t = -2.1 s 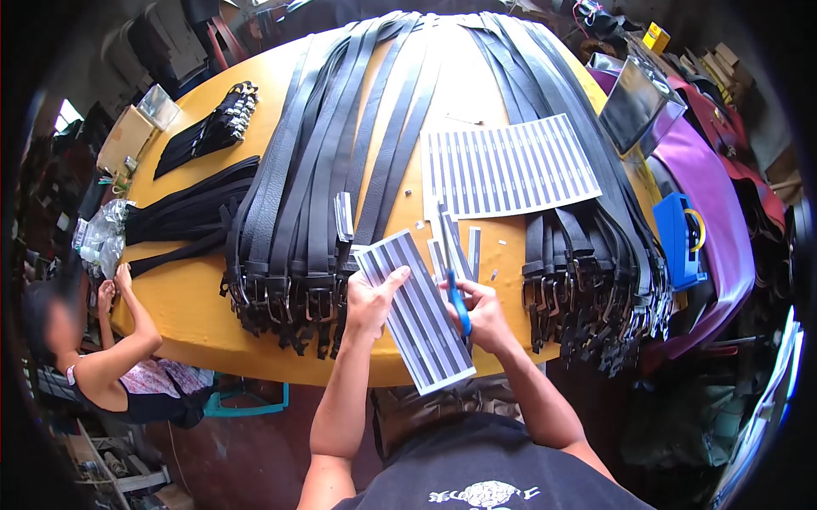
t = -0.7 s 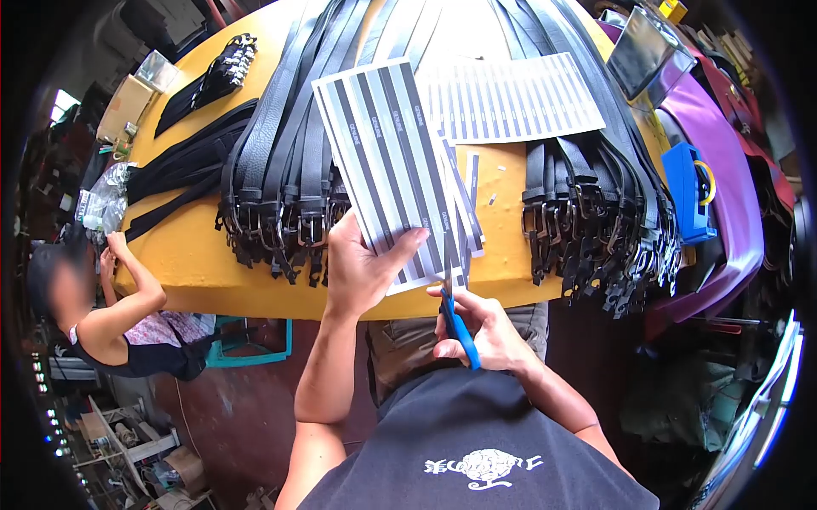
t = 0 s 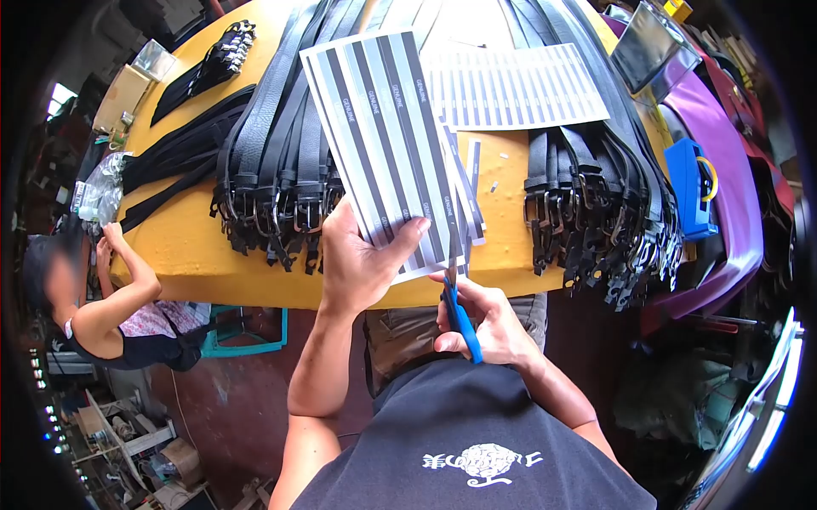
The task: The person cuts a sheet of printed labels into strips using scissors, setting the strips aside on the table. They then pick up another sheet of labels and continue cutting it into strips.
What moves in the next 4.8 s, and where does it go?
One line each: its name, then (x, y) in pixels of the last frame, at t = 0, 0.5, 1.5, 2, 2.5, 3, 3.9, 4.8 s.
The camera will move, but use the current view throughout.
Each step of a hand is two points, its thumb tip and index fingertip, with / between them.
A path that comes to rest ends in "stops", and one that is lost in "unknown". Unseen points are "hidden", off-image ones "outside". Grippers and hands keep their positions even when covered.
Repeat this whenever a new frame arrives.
striped label sheet: (384, 156) (385, 152) (381, 155) (380, 155) (377, 153) (376, 154) (398, 178) (403, 188)
right hand: (433, 352)/(434, 278) (433, 351)/(435, 274) (433, 341)/(435, 278) (431, 335)/(436, 278) (433, 333)/(436, 278) (433, 330)/(435, 277) (433, 332)/(453, 277) (432, 323)/(437, 275)

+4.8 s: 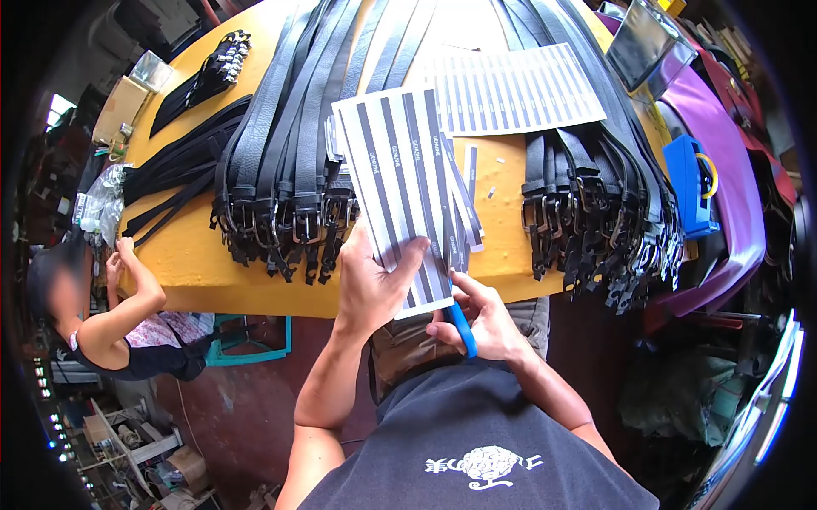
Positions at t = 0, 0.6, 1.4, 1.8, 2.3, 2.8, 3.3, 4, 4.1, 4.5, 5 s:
striped label sheet: (397, 200) (395, 201) (389, 202) (389, 201) (407, 220) (407, 233) (402, 232) (407, 254) stops
left hand: (423, 239)/(409, 217) (426, 246)/(410, 224) (426, 247)/(408, 225) (423, 247)/(409, 220) (420, 226)/(420, 217) (421, 240)/(420, 232) (418, 237)/(418, 234) (415, 232)/(413, 224) stops

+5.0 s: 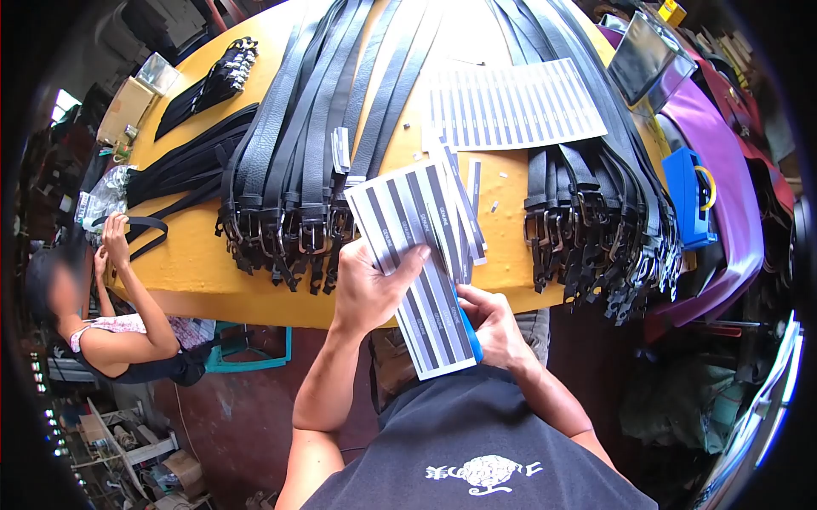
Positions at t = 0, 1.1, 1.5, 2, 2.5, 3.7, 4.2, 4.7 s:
blue-handled scissors: (468, 326) (470, 329) (470, 332) (470, 329) (467, 325) (466, 306) (449, 196) (461, 246)
striped label sheet: (414, 268) (427, 297) (426, 302) (424, 295) (424, 297) (427, 293) (412, 217) (414, 230)
left hand: (423, 249)/(422, 242) (423, 244)/(426, 237) (423, 250)/(426, 242) (423, 249)/(425, 240) (416, 229)/(419, 220) (420, 223)/(423, 214) (406, 148)/(411, 149) (399, 165)/(403, 166)
right hand: (441, 333)/(439, 288) (441, 337)/(439, 291) (440, 340)/(438, 289) (441, 333)/(439, 289) (440, 332)/(440, 289) (438, 307)/(438, 267) (435, 213)/(438, 197) (443, 277)/(450, 240)

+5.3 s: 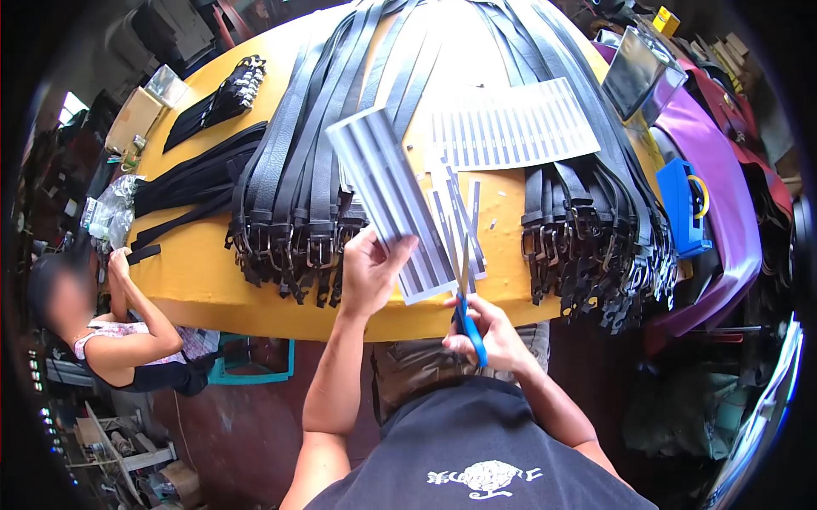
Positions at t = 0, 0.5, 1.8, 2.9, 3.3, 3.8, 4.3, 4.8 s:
blue-handled scissors: (463, 303) (456, 328) (462, 317) (477, 302) (465, 310) (459, 321) (452, 323) (450, 323)
striped label sheet: (391, 204) (396, 190) (387, 198) (331, 201) (348, 193) (408, 195) (414, 191) (407, 193)
left hand: (411, 239)/(411, 229) (404, 228)/(408, 223) (378, 231)/(401, 227) (364, 221)/(366, 215) (391, 230)/(379, 212) (416, 239)/(421, 233) stops
right hand: (446, 346)/(448, 305) (439, 374)/(439, 319) (440, 361)/(443, 309) (455, 340)/(457, 294) (448, 353)/(448, 306) (439, 363)/(441, 314) (431, 367)/(436, 314) (429, 366)/(433, 313)

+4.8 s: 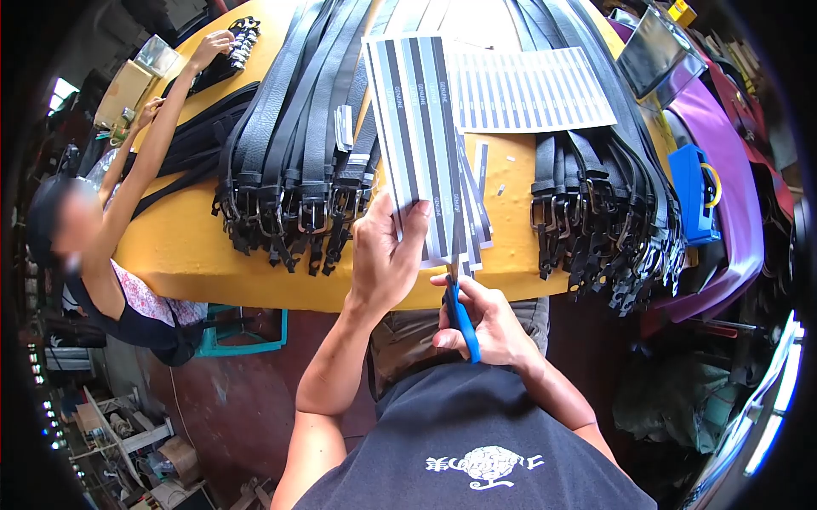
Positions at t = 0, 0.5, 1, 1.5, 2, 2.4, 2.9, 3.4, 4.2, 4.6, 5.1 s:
blue-handled scissors: (456, 297) (456, 296) (457, 292) (457, 288) (461, 286) (466, 292) (465, 292) (466, 292) (466, 290) (478, 291) (476, 291)
striped label sheet: (414, 149) (414, 149) (408, 147) (406, 146) (416, 155) (426, 168) (424, 167) (424, 166) (428, 179) (445, 201) (439, 201)
left hand: (424, 201)/(424, 192) (425, 204)/(425, 192) (420, 200)/(418, 190) (423, 203)/(418, 191) (430, 210)/(429, 197) (441, 224)/(442, 213) (442, 223)/(443, 212) (441, 223)/(446, 216) (424, 190)/(427, 195) (456, 222)/(461, 214) (452, 225)/(458, 215)
right hand: (432, 345)/(436, 285) (431, 345)/(437, 283) (434, 336)/(437, 283) (437, 332)/(437, 282) (436, 331)/(437, 281) (437, 326)/(451, 297) (439, 320)/(451, 296) (441, 318)/(448, 288) (448, 318)/(461, 256) (455, 312)/(456, 263) (450, 313)/(454, 261)

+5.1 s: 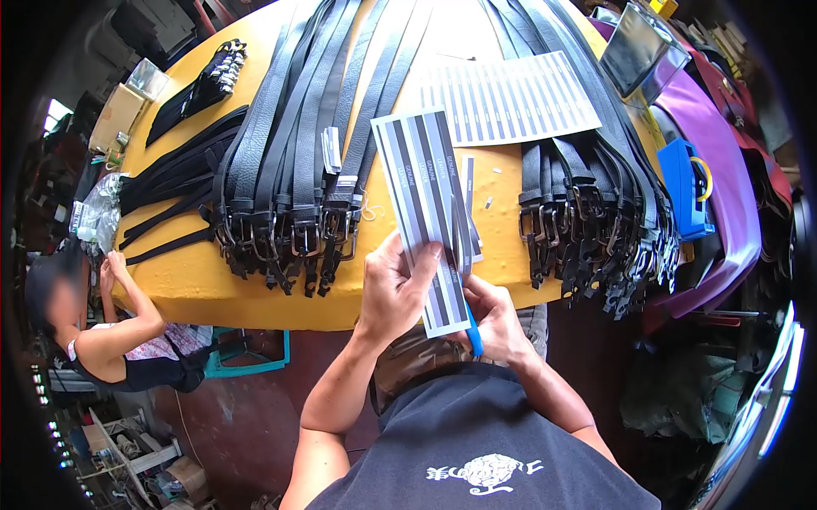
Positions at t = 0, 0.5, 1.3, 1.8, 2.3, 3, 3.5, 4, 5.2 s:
blue-handled scissors: (466, 306) (467, 307) (466, 311) (473, 317) (472, 316) (468, 316) (473, 317) (470, 312) (511, 217)
striped label sheet: (423, 222) (422, 220) (414, 226) (433, 261) (431, 257) (427, 259) (443, 299) (440, 294) (350, 235)
left hand: (436, 245)/(442, 234) (438, 245)/(441, 235) (418, 203)/(422, 200) (434, 233)/(438, 233) (431, 236)/(435, 229) (420, 194)/(422, 186) (432, 227)/(439, 220) (430, 226)/(436, 224) (357, 178)/(349, 169)
right hand: (441, 329)/(443, 277) (444, 330)/(441, 280) (445, 332)/(442, 286) (442, 328)/(441, 282) (443, 328)/(440, 278) (441, 330)/(442, 283) (442, 322)/(438, 275) (442, 320)/(439, 276) (486, 244)/(498, 214)

